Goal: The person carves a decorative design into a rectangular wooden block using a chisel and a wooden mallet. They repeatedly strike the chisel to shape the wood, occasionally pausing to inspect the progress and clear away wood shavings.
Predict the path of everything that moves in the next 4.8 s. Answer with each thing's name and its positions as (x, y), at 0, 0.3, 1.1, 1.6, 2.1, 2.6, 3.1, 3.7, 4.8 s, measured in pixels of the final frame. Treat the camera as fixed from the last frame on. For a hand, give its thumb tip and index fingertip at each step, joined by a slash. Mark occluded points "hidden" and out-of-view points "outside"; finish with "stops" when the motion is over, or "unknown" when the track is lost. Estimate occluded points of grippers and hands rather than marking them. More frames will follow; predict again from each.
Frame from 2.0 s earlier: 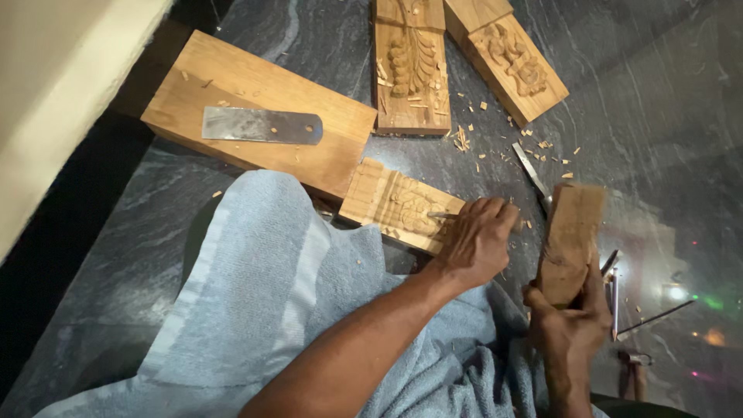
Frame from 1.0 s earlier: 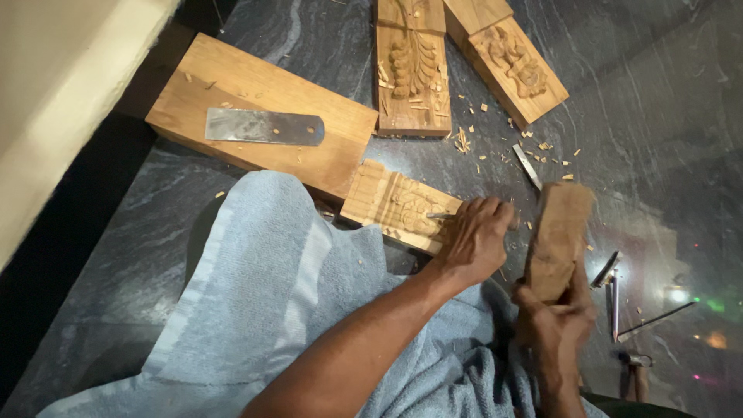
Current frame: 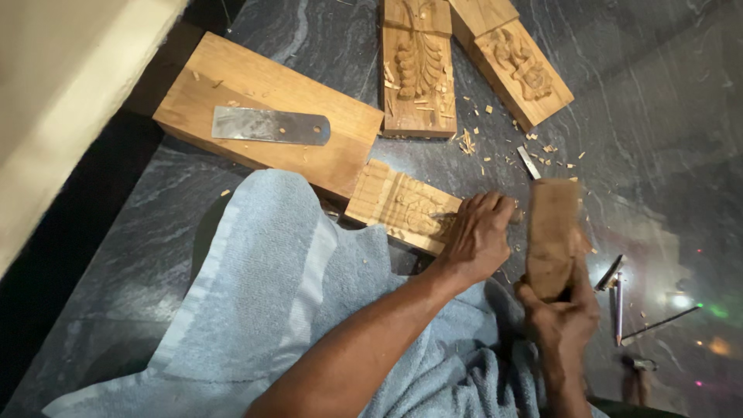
wooden block mallet: (551, 239) (561, 236) (544, 235) (571, 237) (555, 238) (545, 236) (577, 240) (570, 242) (578, 251)
narrow carving chisel: (449, 215) (449, 214) (447, 213) (444, 215) (448, 213) (445, 214) (468, 225) (449, 219) (457, 220)
left hand: (498, 226)/(509, 216) (497, 224)/(509, 214) (491, 221)/(502, 212) (499, 232)/(511, 212) (497, 227)/(509, 214) (491, 223)/(501, 213) (509, 258)/(528, 250) (496, 237)/(509, 231) (501, 242)/(513, 239)
right hand: (522, 281)/(569, 241) (524, 280)/(571, 238) (522, 284)/(572, 231) (532, 281)/(585, 240) (526, 281)/(585, 236) (521, 282)/(576, 232) (538, 282)/(602, 243) (534, 285)/(597, 241) (530, 293)/(588, 254)

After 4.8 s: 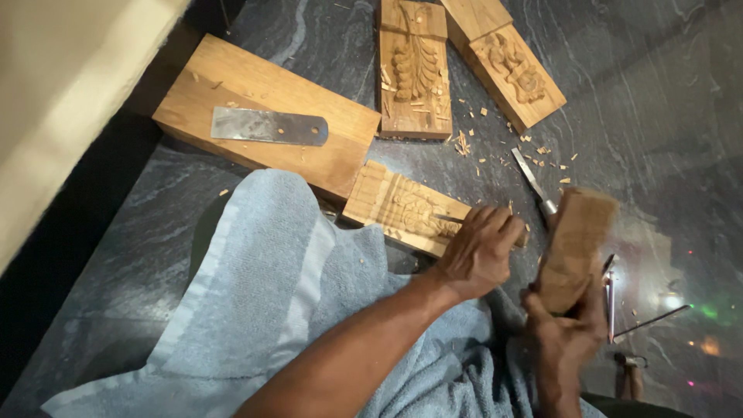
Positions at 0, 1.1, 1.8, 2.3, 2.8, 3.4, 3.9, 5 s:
wooden block mallet: (575, 251) (559, 246) (543, 250) (536, 252) (571, 248) (568, 247) (542, 249) (552, 253)
narrow carving chisel: (455, 219) (443, 217) (442, 220) (438, 218) (450, 221) (446, 220) stops
left hand: (499, 241)/(511, 238) (489, 231)/(500, 224) (485, 233)/(498, 223) (484, 230)/(495, 226) (497, 239)/(511, 234) (495, 230)/(506, 228) (490, 238)/(501, 230) (495, 243)/(506, 238)
right hand: (528, 293)/(585, 253) (520, 288)/(580, 249) (517, 289)/(555, 255) (518, 301)/(576, 251) (531, 292)/(597, 251) (529, 292)/(595, 250) (517, 299)/(575, 249) (521, 294)/(581, 249)

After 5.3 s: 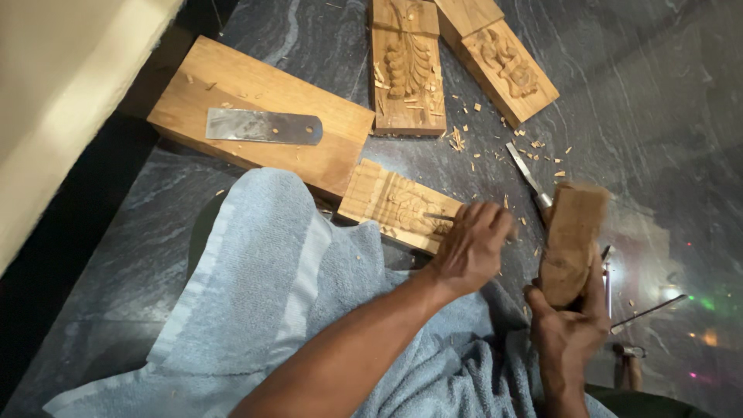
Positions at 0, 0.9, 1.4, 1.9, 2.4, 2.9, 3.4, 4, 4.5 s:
wooden block mallet: (571, 246) (547, 247) (573, 246) (564, 244) (536, 242) (553, 234) (581, 240) (577, 239) (572, 240)
left hand: (492, 235)/(508, 235) (477, 227)/(490, 224) (489, 241)/(506, 235) (484, 228)/(495, 227) (483, 222)/(492, 216) (483, 217)/(493, 208) (494, 239)/(508, 238) (484, 229)/(498, 223) (488, 228)/(500, 227)
right hand: (529, 286)/(592, 243) (520, 290)/(585, 243) (530, 289)/(596, 246) (523, 289)/(589, 247) (516, 291)/(573, 243) (523, 278)/(586, 230) (539, 284)/(597, 244) (536, 280)/(600, 240) (535, 284)/(593, 244)

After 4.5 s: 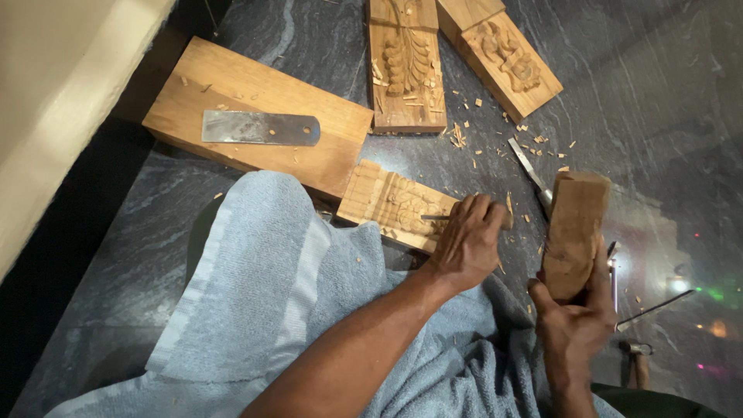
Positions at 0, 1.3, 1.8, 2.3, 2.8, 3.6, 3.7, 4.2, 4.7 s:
wooden block mallet: (575, 237) (576, 246) (572, 245) (553, 248) (529, 253) (531, 248) (527, 245) (570, 227) (570, 227)
narrow carving chisel: (442, 217) (463, 220) (439, 219) (404, 146) (411, 136) (418, 176) (409, 177) (379, 141) (362, 125)
pale wooden block with tapered ornamental carving: (404, 210) (404, 210) (404, 210) (404, 210) (404, 210) (404, 210) (404, 210) (414, 208) (476, 222)
left hand: (489, 226)/(501, 225) (498, 264)/(511, 259) (485, 239)/(496, 233) (424, 133)/(426, 142) (426, 145)/(422, 143) (440, 176)/(424, 178) (426, 176)/(415, 175) (395, 132)/(387, 131) (379, 117)/(369, 113)
right hand: (537, 282)/(596, 240) (530, 287)/(591, 245) (528, 287)/(592, 246) (519, 283)/(555, 241) (490, 293)/(519, 256) (493, 288)/(517, 247) (494, 289)/(524, 251) (451, 248)/(474, 181) (547, 241)/(494, 223)

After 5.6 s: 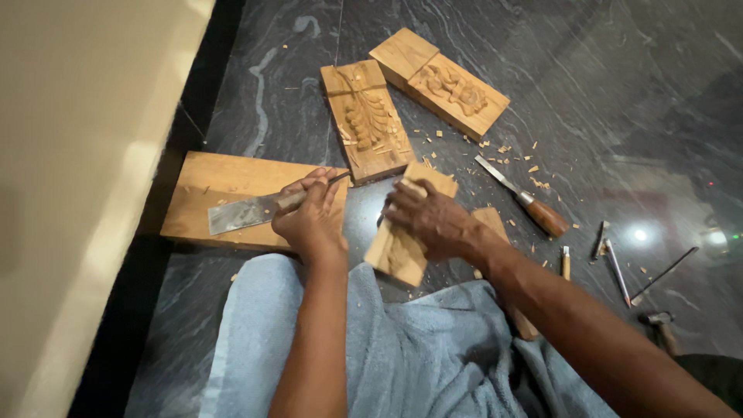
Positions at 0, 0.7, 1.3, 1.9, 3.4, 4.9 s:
wooden block mallet: (497, 242) (497, 242) (497, 242) (497, 242) (546, 287) (518, 259)
narrow carving chisel: (310, 193) (306, 192) (296, 194) (297, 191) (368, 206) (422, 231)
pale wooden block with tapered ornamental carving: (409, 226) (415, 254) (391, 202) (435, 211) (402, 242) (402, 242)
left hand: (322, 180)/(314, 180) (317, 181)/(309, 182) (311, 180)/(301, 182) (309, 177)/(300, 178) (363, 173)/(359, 165) (467, 237)/(473, 213)
right hand: (432, 246)/(388, 217) (399, 261)/(387, 237) (393, 234)/(403, 169) (413, 238)/(431, 192) (516, 322)/(554, 280) (514, 286)/(509, 287)

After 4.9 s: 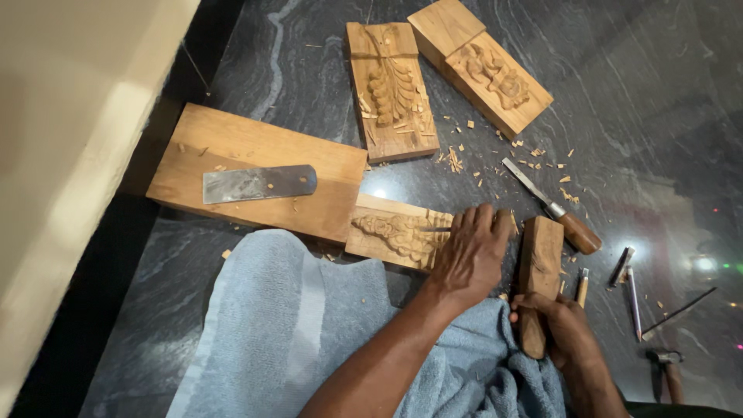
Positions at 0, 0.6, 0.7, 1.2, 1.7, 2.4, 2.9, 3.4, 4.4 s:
wooden block mallet: (540, 275) (574, 263) (585, 258) (581, 246) (520, 248) (529, 248) (513, 250) (525, 248) (526, 246)
left hand: (491, 244)/(503, 219) (490, 232)/(490, 227) (490, 234)/(491, 228) (487, 231)/(489, 227) (487, 233)/(491, 223) (484, 236)/(490, 225) (489, 233)/(490, 227) (483, 234)/(489, 224) (481, 232)/(487, 220)
right hand: (523, 298)/(517, 298) (540, 285)/(543, 289) (546, 282)/(553, 284) (538, 281)/(570, 269) (504, 288)/(535, 247) (510, 286)/(534, 263) (503, 290)/(523, 255) (504, 287)/(540, 254) (507, 283)/(560, 241)

